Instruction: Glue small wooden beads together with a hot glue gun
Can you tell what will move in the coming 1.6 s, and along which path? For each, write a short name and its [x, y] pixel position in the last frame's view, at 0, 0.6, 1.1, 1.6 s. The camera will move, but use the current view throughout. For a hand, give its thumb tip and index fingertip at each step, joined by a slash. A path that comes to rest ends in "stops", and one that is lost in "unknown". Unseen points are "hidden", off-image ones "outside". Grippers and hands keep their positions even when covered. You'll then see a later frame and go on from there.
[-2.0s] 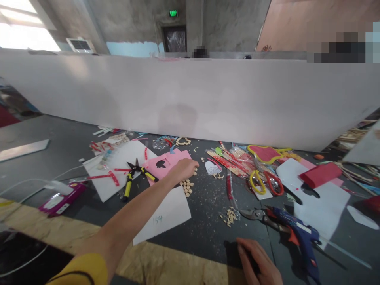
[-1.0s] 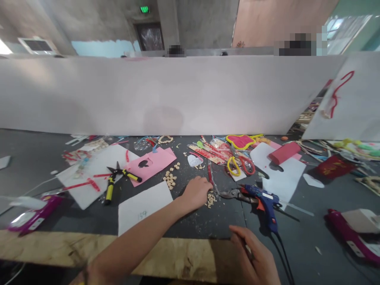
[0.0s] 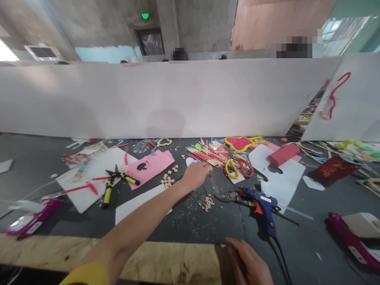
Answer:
red stick in clear wrapper: [205, 161] [181, 151] stops
left hand: [207, 172]/[209, 173] [198, 179]/[201, 177] [209, 193]/[210, 195] [200, 210]/[202, 214]
right hand: [234, 253]/[226, 242] [233, 250]/[225, 240] [233, 251]/[224, 241] [271, 230]/[269, 223]

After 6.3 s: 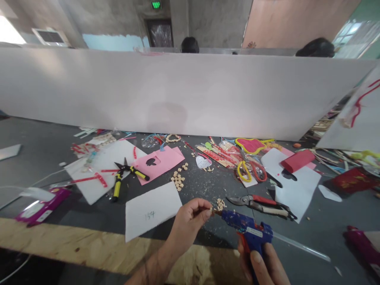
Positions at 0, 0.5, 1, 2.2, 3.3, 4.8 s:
small wooden bead: [212, 211] [212, 211] [211, 210] [208, 217] [216, 222] [194, 198]
small wooden bead: hidden hidden hidden [220, 209] [218, 223] [195, 199]
left hand: [211, 210]/[211, 209] [210, 210]/[211, 209] [209, 210]/[209, 210] [204, 217]/[206, 217] [214, 221]/[217, 223] [192, 200]/[196, 201]

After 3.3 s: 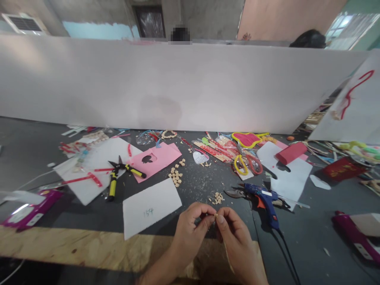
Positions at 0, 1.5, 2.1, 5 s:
small wooden bead: [214, 215] [192, 193] [206, 195] [206, 195]
small wooden bead: [217, 215] [193, 194] [207, 196] [207, 196]
small wooden bead: hidden hidden [205, 194] [211, 201]
left hand: [212, 214]/[216, 216] [191, 195]/[194, 196] [203, 193]/[207, 194] [212, 202]/[211, 200]
right hand: [219, 213]/[217, 223] [247, 234]/[245, 237] [264, 214]/[270, 205] unknown

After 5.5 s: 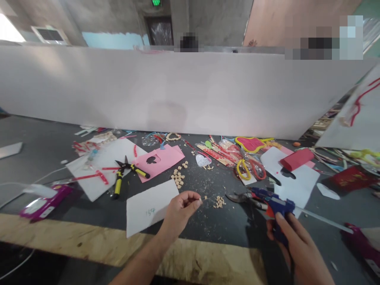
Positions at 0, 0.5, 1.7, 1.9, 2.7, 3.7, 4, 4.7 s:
small wooden bead: [206, 198] [206, 198] [207, 197] [207, 197] [214, 211] [218, 214] stops
small wooden bead: [207, 199] [207, 199] [208, 198] [208, 198] [215, 212] [219, 215] stops
small wooden bead: [201, 202] [199, 203] [198, 203] [199, 203] [210, 212] [217, 214] stops
left hand: [202, 200]/[200, 200] [199, 201]/[198, 201] [198, 202]/[199, 202] [197, 202]/[198, 202] [209, 211]/[211, 210] [217, 215]/[216, 213] stops
right hand: [273, 214]/[272, 217] [277, 205]/[281, 205] [209, 195]/[205, 194] [207, 195]/[205, 198] [217, 213]/[212, 211] [221, 216]/[217, 215] stops

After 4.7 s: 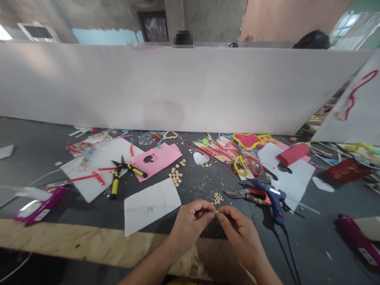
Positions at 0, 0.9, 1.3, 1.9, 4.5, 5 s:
blue hot glue gun: [273, 195] [273, 195] [273, 195] [273, 195] hidden [240, 220]
small wooden bead: [217, 213] [214, 209] [213, 210] [208, 206] [207, 190] [207, 190]
small wooden bead: [217, 214] [215, 210] [214, 211] [209, 208] [208, 191] [208, 191]
small wooden bead: [215, 212] [213, 210] [211, 211] [207, 206] [206, 189] [206, 189]
left hand: [214, 212]/[215, 212] [211, 211]/[213, 209] [208, 211]/[211, 211] [205, 206]/[207, 207] [206, 202]/[206, 199] [207, 205]/[207, 203]
right hand: [218, 213]/[214, 214] [215, 211]/[211, 212] [215, 213]/[212, 215] [223, 214]/[220, 208] unknown

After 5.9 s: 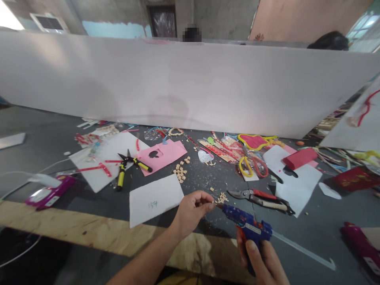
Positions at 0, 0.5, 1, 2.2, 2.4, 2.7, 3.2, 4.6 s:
blue hot glue gun: [249, 223] [250, 223] [252, 223] [259, 192] stops
small wooden bead: [212, 189] [212, 189] [212, 189] [212, 189] [212, 189] [211, 188] [215, 197] [219, 214]
small wooden bead: [213, 190] [213, 190] [213, 190] [213, 190] [213, 190] [212, 188] [215, 198] [220, 214]
small wooden bead: [211, 188] [211, 188] [211, 188] [211, 188] [211, 188] [211, 187] [214, 196] [219, 213]
small wooden bead: [213, 203] [213, 202] [213, 202] [204, 202] [204, 202] [203, 200] [208, 201] [217, 214]
left hand: [214, 205]/[213, 202] [214, 204]/[213, 202] [213, 204]/[213, 203] [202, 201]/[204, 201] [202, 201]/[203, 201] [201, 200]/[203, 200] [205, 201]/[209, 201] [214, 210]/[220, 215]
right hand: [247, 238]/[239, 233] [246, 238]/[239, 232] [250, 237]/[242, 236] [249, 196]/[248, 193] [221, 193]/[217, 188] [214, 188]/[212, 189] [219, 198]/[215, 198] [221, 217]/[219, 214]

